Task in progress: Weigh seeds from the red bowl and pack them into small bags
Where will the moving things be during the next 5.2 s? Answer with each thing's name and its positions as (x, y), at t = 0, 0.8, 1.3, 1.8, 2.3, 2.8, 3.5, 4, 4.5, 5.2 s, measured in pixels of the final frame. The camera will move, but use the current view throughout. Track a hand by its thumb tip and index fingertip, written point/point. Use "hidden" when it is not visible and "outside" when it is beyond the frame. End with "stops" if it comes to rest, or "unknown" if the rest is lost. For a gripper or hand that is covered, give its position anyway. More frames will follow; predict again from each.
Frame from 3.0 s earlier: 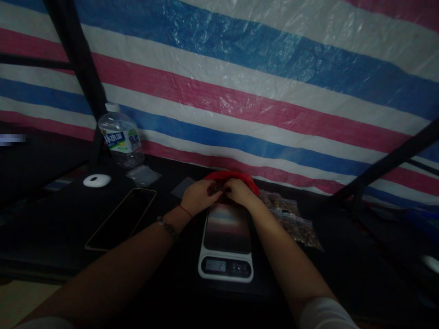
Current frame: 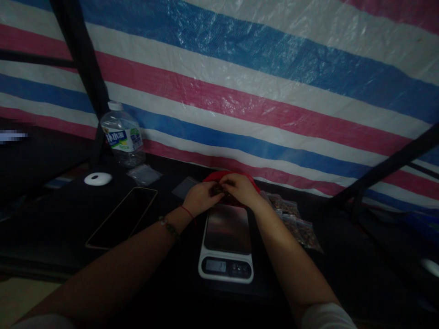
small clear cup: (217, 189) (227, 213) (229, 215) (229, 215) (229, 215) (229, 215) (229, 215) (240, 197) (231, 202) (229, 212)
small clear zip bag: hidden hidden hidden hidden hidden (220, 192) (210, 186) (216, 198) (219, 204) (204, 190)
left hand: (223, 194)/(219, 191) (228, 219)/(234, 198) (219, 188)/(218, 178) (218, 188)/(218, 174) (224, 206)/(228, 178) (227, 205)/(226, 176) (218, 192)/(216, 182) (224, 208)/(223, 195) (229, 213)/(231, 195) (204, 177)/(213, 174)
right hand: (225, 185)/(219, 186) (236, 175)/(227, 174) unknown

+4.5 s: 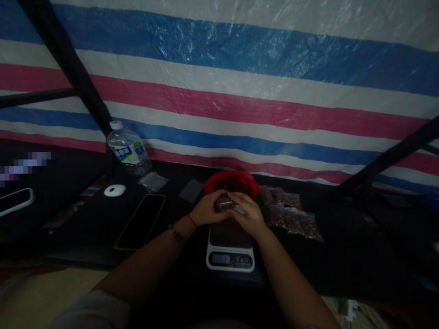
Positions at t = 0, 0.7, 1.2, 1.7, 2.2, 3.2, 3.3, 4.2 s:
small clear cup: (230, 205) (229, 212) stops
small clear zip bag: (220, 206) (205, 195) (210, 200) (216, 189) (219, 191) (219, 194) stops
left hand: (230, 213)/(231, 196) (203, 184)/(212, 177) (210, 195)/(221, 185) (220, 196)/(219, 188) (216, 189)/(217, 185) (215, 188)/(215, 187) (215, 188)/(215, 187) (217, 190)/(218, 190)
right hand: (230, 209)/(227, 196) (229, 222)/(225, 207) (219, 195)/(214, 194) (224, 186)/(220, 177) (225, 185)/(222, 185) (223, 188)/(223, 189) (223, 188)/(222, 189) (220, 189)/(218, 191)

